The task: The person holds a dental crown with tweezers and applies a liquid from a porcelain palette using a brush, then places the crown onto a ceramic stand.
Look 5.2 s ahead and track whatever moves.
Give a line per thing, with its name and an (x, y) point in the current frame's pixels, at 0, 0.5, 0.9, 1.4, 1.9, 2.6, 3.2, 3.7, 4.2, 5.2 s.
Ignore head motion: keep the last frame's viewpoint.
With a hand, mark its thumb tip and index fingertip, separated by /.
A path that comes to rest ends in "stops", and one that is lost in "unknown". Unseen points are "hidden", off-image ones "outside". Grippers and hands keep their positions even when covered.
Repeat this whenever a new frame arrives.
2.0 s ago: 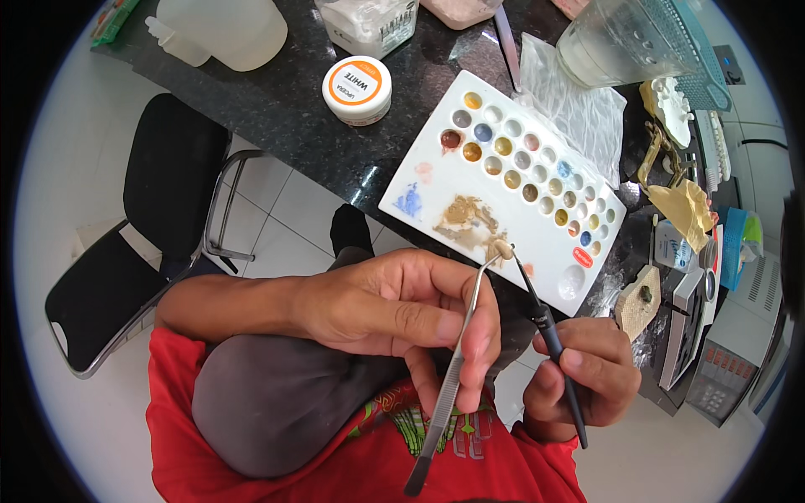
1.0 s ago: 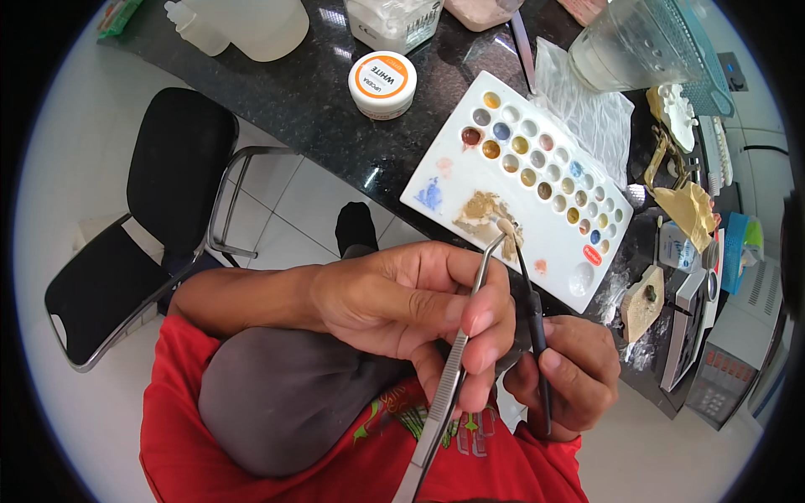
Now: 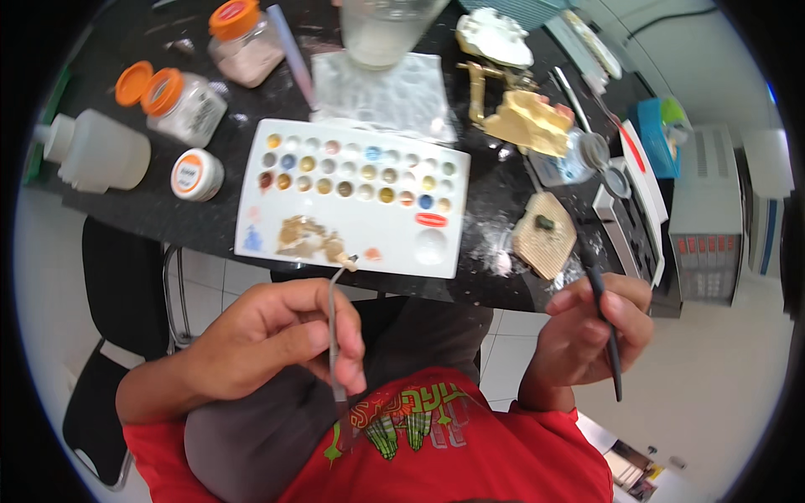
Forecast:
curved metal tweezers: (333, 348) (407, 334) (448, 293) (434, 294) (462, 293) stops
ivory dental crown: (348, 263) (453, 257) (478, 239) (484, 254) (512, 274) (494, 271) stops
dark-handled fine brush: (602, 308) (669, 337) (661, 304) (676, 334) (641, 306) (566, 322) (560, 324) stops
left hand: (336, 326)/(345, 347) (414, 290)/(429, 308) (473, 296)/(456, 282) (452, 310)/(452, 273) (454, 306)/(456, 298) (448, 309)/(445, 305) (455, 300)/(449, 304) (453, 300)/(447, 305) unknown
right hand: (594, 332)/(607, 294) (669, 344)/(675, 325) (662, 291)/(661, 289) (682, 323)/(680, 311) (636, 323)/(651, 294) (554, 331)/(578, 314) (547, 328)/(565, 315) stops

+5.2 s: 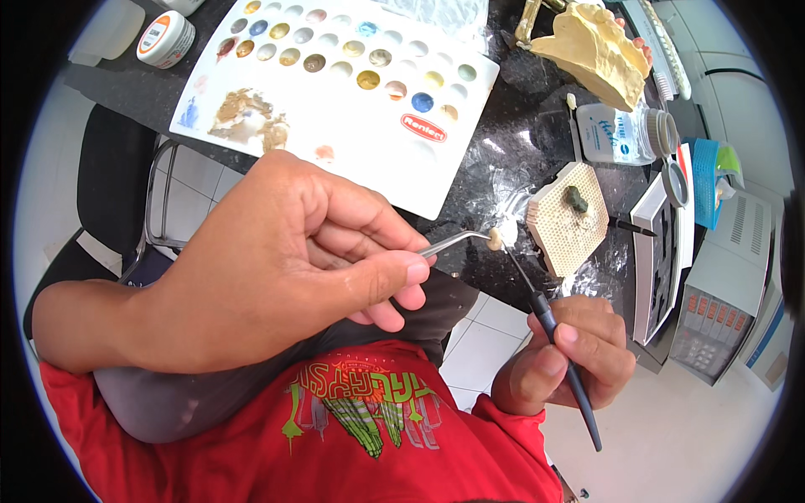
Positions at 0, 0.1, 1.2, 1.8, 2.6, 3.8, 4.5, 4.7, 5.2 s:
dark-handled fine brush: (556, 340) (556, 340) (554, 342) (555, 344) (553, 342) (556, 340) (549, 343) (546, 342) (580, 347)

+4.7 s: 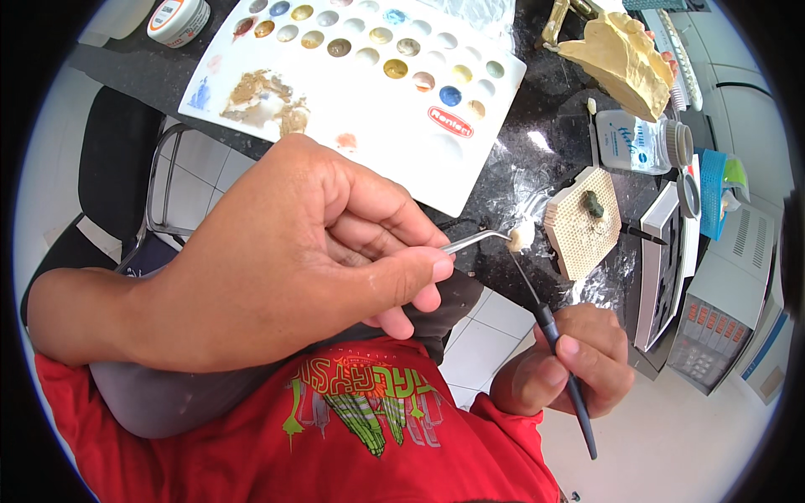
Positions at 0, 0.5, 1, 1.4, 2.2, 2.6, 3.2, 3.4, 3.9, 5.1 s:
dark-handled fine brush: (557, 345) (593, 351) (578, 345) (577, 345) (575, 346) (573, 345) (572, 345) (575, 346) (572, 348) (568, 351)
right hand: (546, 343)/(574, 341) (563, 339)/(611, 327) (548, 324)/(589, 314) (545, 325)/(585, 310) (545, 327)/(586, 316) (543, 327)/(586, 317) (538, 326)/(584, 317) (541, 328)/(585, 320) (541, 327)/(582, 321) (534, 325)/(579, 320)

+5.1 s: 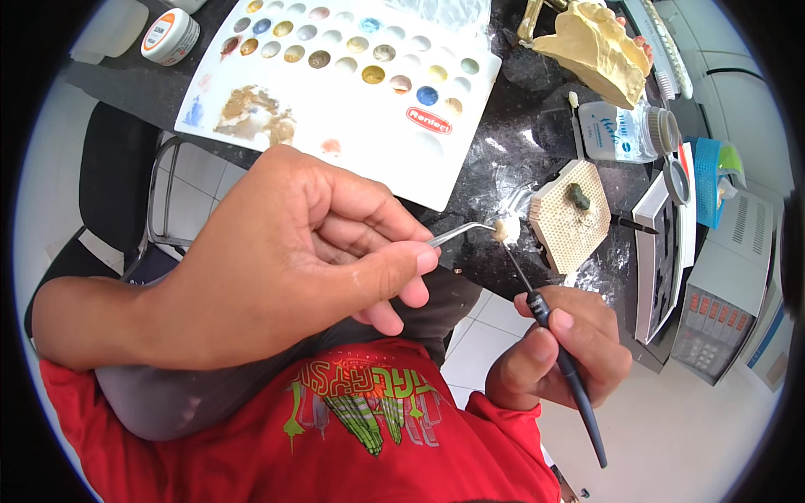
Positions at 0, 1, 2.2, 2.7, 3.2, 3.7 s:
curved metal tweezers: (439, 240) (236, 138) (170, 94) (176, 94) (174, 93) (134, 113)
ivory dental crown: (499, 230) (334, 132) (202, 80) (209, 79) (204, 78) (179, 59)
dark-handled fine brush: (557, 345) (657, 321) outside outside outside outside
left hand: (420, 256)/(414, 260) (202, 160)/(234, 143) (158, 123)/(145, 83) (159, 124)/(148, 80) (153, 127)/(148, 79) (130, 136)/(136, 94)
right hand: (522, 320)/(567, 313) (643, 332)/(668, 270) outside outside (398, 5)/outside (433, 9)/outside

